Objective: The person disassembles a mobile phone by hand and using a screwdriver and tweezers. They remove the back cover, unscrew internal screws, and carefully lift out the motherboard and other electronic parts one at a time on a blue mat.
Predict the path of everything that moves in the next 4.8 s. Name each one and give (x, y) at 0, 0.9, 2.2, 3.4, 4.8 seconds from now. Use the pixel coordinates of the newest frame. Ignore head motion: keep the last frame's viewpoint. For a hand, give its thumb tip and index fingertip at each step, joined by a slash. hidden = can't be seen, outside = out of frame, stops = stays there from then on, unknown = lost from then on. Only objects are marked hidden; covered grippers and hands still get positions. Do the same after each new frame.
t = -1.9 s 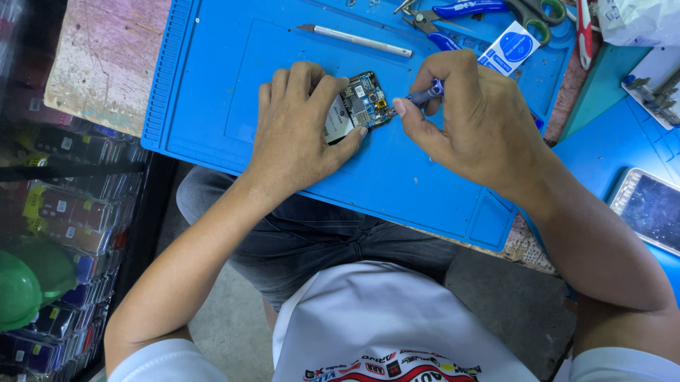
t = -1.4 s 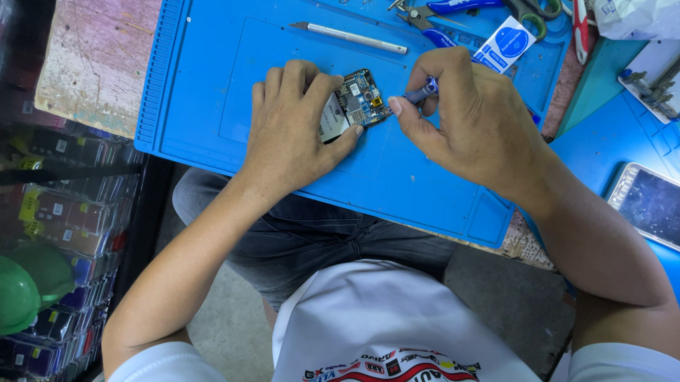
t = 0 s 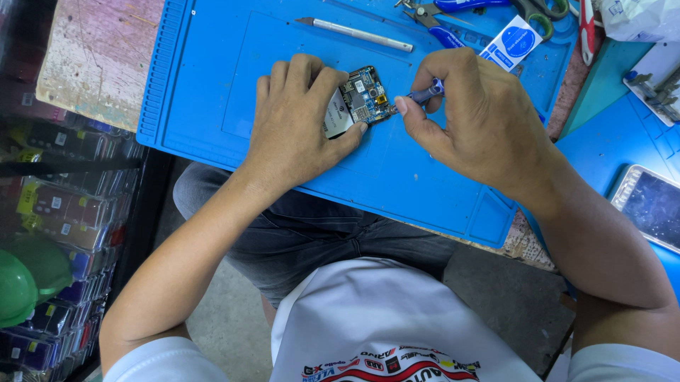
blue precision screwdriver: (419, 97) hidden (416, 80) (472, 77) hidden
opened phone body with battery: (338, 111) (326, 113) (338, 105) (338, 96) (328, 106)
phone motherboard: (367, 95) (367, 95) (367, 95) (366, 81) (408, 63)
left hand: (358, 133)/(342, 79) (360, 136)/(351, 76) (355, 121)/(334, 61) (365, 104)/(332, 67) (359, 132)/(320, 57)
right hand: (399, 107)/(430, 78) (392, 112)/(407, 88) (420, 87)/(423, 65) (363, 136)/(368, 63) (420, 46)/(404, 45)

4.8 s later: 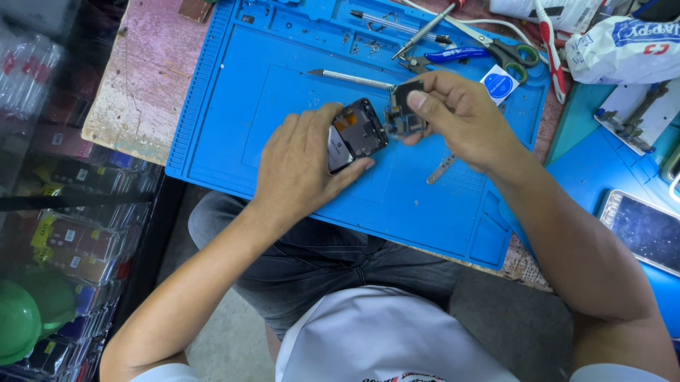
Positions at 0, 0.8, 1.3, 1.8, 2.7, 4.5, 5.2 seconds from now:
opened phone body with battery: (340, 143) (326, 125) (300, 146) (300, 146) (300, 146) (300, 146) (334, 251)
phone motherboard: (406, 109) (414, 88) (358, 98) (372, 114) (366, 117) hidden hidden
left hand: (367, 165)/(335, 104) (375, 132)/(355, 75) (368, 112)/(380, 90) (379, 126)/(387, 121) (370, 127)/(382, 119) (375, 20)/(367, 2) (306, 248)/(341, 237)
right hand: (417, 95)/(403, 95) (431, 86)/(417, 71) (404, 122)/(406, 96) (396, 124)/(406, 112) (388, 135)/(392, 117) (461, 241)/(470, 233) (444, 220)/(450, 214)

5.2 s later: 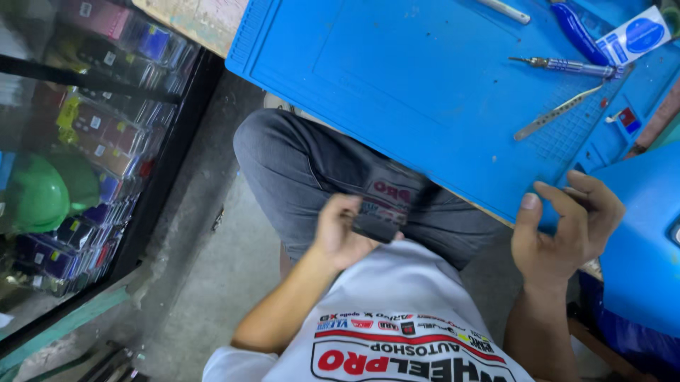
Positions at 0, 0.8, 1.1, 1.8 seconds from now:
left hand: (356, 192)/(394, 188) (370, 124)/(372, 120) (377, 150)/(380, 140) (610, 137)/outside
right hand: (530, 193)/(538, 188) (522, 199)/(527, 204) (572, 229)/(578, 229) (620, 234)/(639, 230)

